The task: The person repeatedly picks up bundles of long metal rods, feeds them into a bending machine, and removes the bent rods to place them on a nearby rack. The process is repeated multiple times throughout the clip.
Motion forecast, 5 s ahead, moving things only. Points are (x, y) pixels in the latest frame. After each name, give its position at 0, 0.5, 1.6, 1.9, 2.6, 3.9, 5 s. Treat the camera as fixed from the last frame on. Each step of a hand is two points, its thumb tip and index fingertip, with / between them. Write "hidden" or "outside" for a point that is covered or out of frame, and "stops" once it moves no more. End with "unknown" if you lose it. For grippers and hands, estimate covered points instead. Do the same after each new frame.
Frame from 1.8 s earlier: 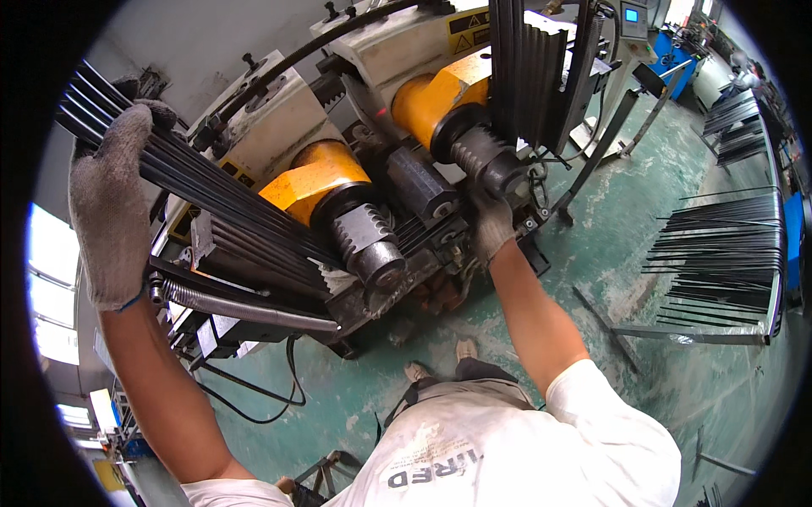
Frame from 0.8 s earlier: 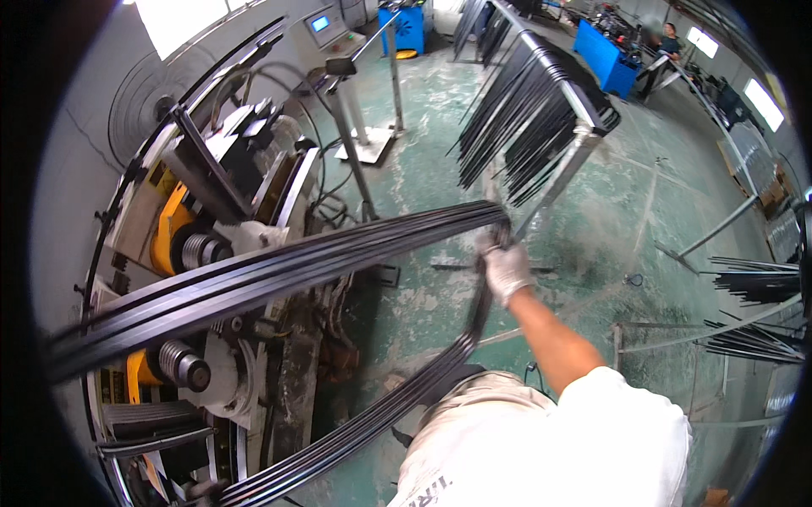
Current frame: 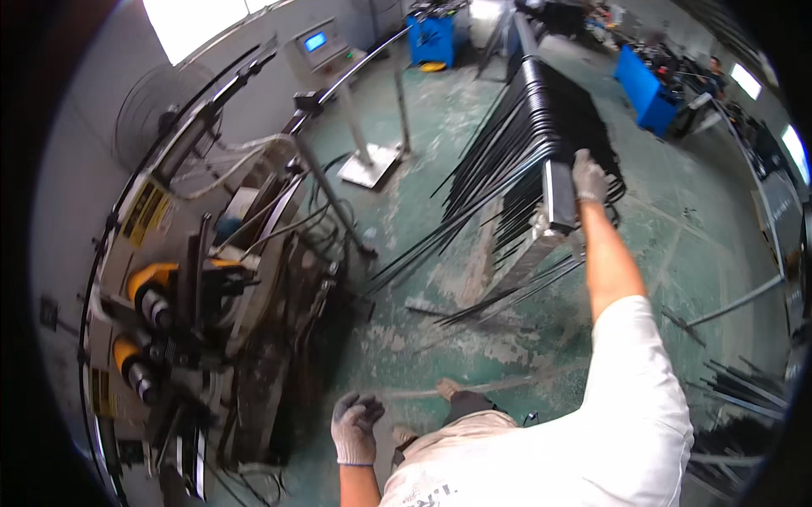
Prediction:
bundle of black metal rods: hidden hidden hidden hidden outside outside (205, 495)
left hand: (357, 408)/(355, 393) (354, 506)/(344, 502) unknown
right hand: (580, 155)/(582, 158) (516, 262)/(520, 250) outside outside outside outside (221, 420)/(222, 422)

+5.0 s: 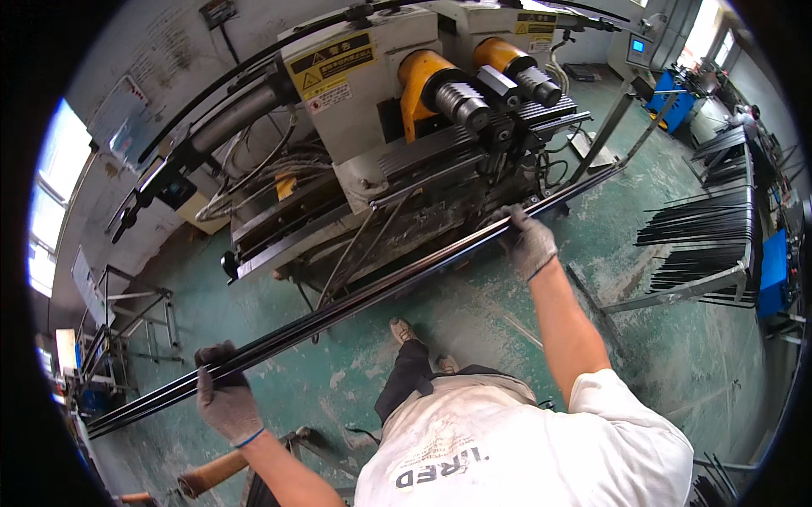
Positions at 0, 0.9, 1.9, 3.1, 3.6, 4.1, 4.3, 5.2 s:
bundle of black metal rods: (425, 264) (462, 154) (486, 142) (440, 125) (287, 135) (272, 163) (275, 161) (323, 97)
left hand: (200, 371)/(203, 352) (260, 248)/(271, 244) (260, 228)/(267, 220) (289, 215)/(298, 204) (187, 304)/(189, 298) (187, 300)/(189, 292) (185, 300)/(186, 292) (179, 314)/(186, 296)
right hand: (515, 209)/(510, 210) (530, 118)/(513, 120) (509, 116)/(503, 117) (511, 207)/(511, 212) (510, 274)/(508, 278) (483, 267)/(484, 271) (484, 268)/(485, 271) (473, 277)/(478, 288)

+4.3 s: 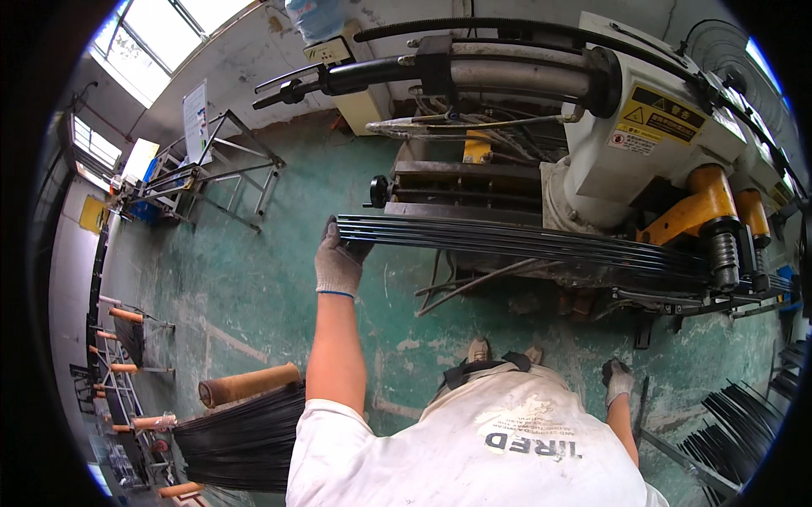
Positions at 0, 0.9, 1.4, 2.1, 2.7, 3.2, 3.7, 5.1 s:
bundle of black metal rods: (647, 257) (719, 240) (721, 273) (721, 273) (741, 269) (747, 291) (763, 299) (752, 297)
left hand: (330, 226)/(335, 213) (313, 236)/(332, 219) (519, 291)/(512, 280) (515, 242)/(526, 240) (562, 175)/(563, 163) (710, 105)/(691, 85) unknown
right hand: (613, 360)/(611, 361) (602, 362)/(597, 371) (633, 353)/(630, 359) (645, 381)/(644, 384) (768, 283)/(773, 282) (788, 245)/(802, 244) unknown

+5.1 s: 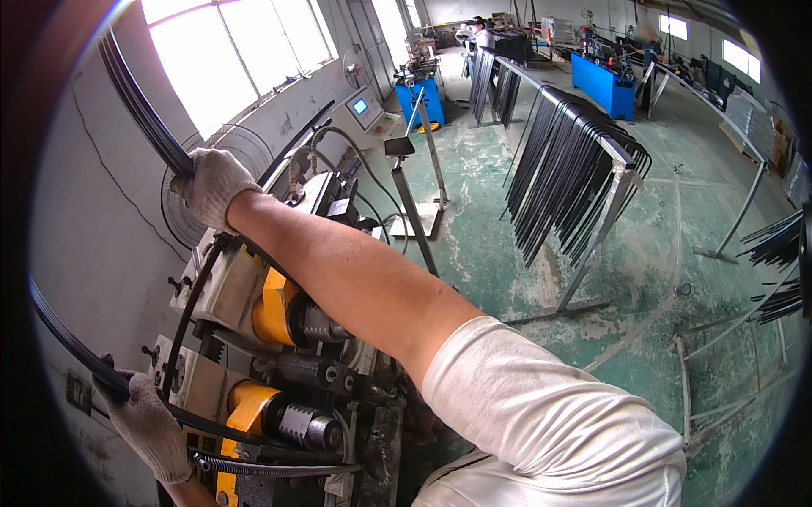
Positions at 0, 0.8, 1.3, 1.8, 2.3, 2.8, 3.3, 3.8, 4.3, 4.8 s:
bundle of black metal rods: (345, 378) (340, 380) (336, 387) (341, 387) (375, 385) (618, 277) (629, 166) (592, 119) hidden hidden
left hand: (132, 376)/(113, 362) (120, 380)/(119, 375) (129, 402)/(127, 401) (127, 421)/(125, 416) (148, 483)/(120, 467) (472, 459)/(475, 444) (560, 333)/(550, 328) (588, 278)/(578, 283) (615, 341)/(608, 346) outside
right hand: (177, 181)/(189, 178) (209, 192)/(218, 187) (366, 323)/(365, 313) (338, 351)/(332, 345) (365, 358)/(360, 359) (609, 228)/(610, 228) (621, 142)/(616, 130) (580, 108)/(574, 102) (576, 154)/(571, 142) (572, 339)/(565, 337)

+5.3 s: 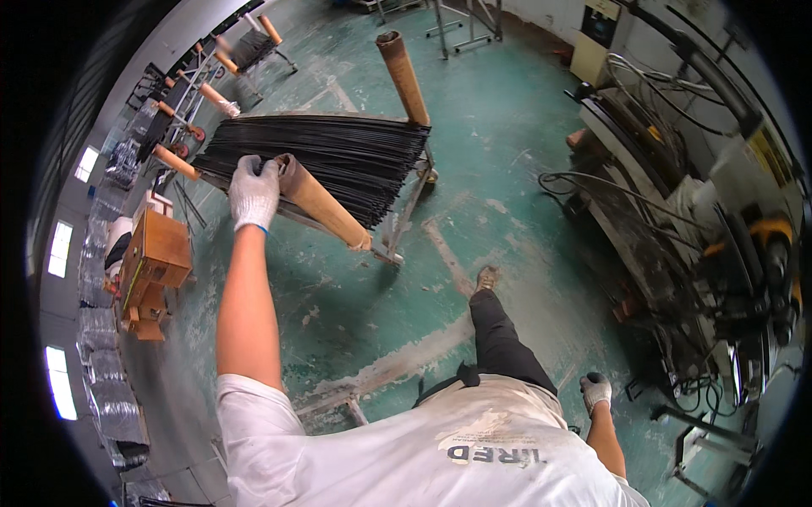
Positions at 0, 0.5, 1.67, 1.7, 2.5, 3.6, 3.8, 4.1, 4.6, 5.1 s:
bundle of black metal rods: hidden hidden (299, 184) (299, 184) (328, 153) (623, 269) (660, 262) (718, 266) (752, 278) (749, 286)
left hand: (271, 160)/(256, 159) (305, 160)/(295, 171) (316, 171)/(314, 173) (316, 172)/(314, 174) (379, 155)/(376, 155) (457, 123)/(461, 129) (583, 136)/(582, 131) (658, 127)/(662, 128) (657, 104)/(663, 109) (682, 150)/(687, 154)
right hand: (583, 380)/(588, 376) (535, 232)/(542, 229) (370, 218)/(375, 218) (371, 217)/(376, 219) (408, 191)/(417, 192) (712, 362)/(712, 363) (699, 359)/(700, 352) (729, 331)/(729, 325) (760, 334)/(760, 330) (763, 315)/(760, 310)

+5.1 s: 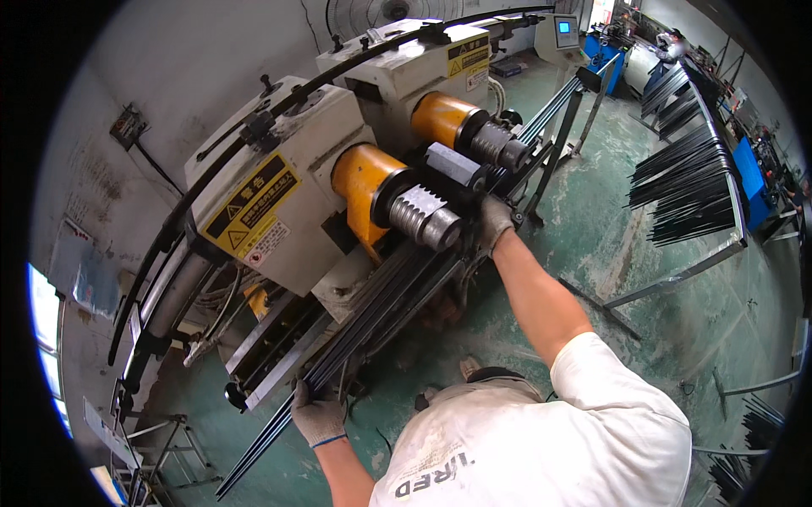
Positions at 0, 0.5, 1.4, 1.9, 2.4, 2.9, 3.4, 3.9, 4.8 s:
bundle of black metal rods: (444, 241) (451, 231) (463, 231) (408, 262) (397, 274) (414, 264) (428, 252) stops
left hand: (296, 382)/(297, 369) (262, 390)/(268, 378) (278, 377)/(280, 363) (284, 378)/(286, 364) (223, 455)/(217, 449) (216, 465)/(214, 452) (269, 463)/(271, 443) (323, 402)/(328, 392) (249, 410)/(252, 390)
right hand: (469, 184)/(461, 187) (455, 198)/(455, 199) (526, 255)/(522, 258) (504, 287)/(502, 286) (519, 348)/(522, 350) (499, 358)/(507, 356) (473, 321)/(477, 318) (487, 291)/(491, 290) (540, 162)/(548, 154)

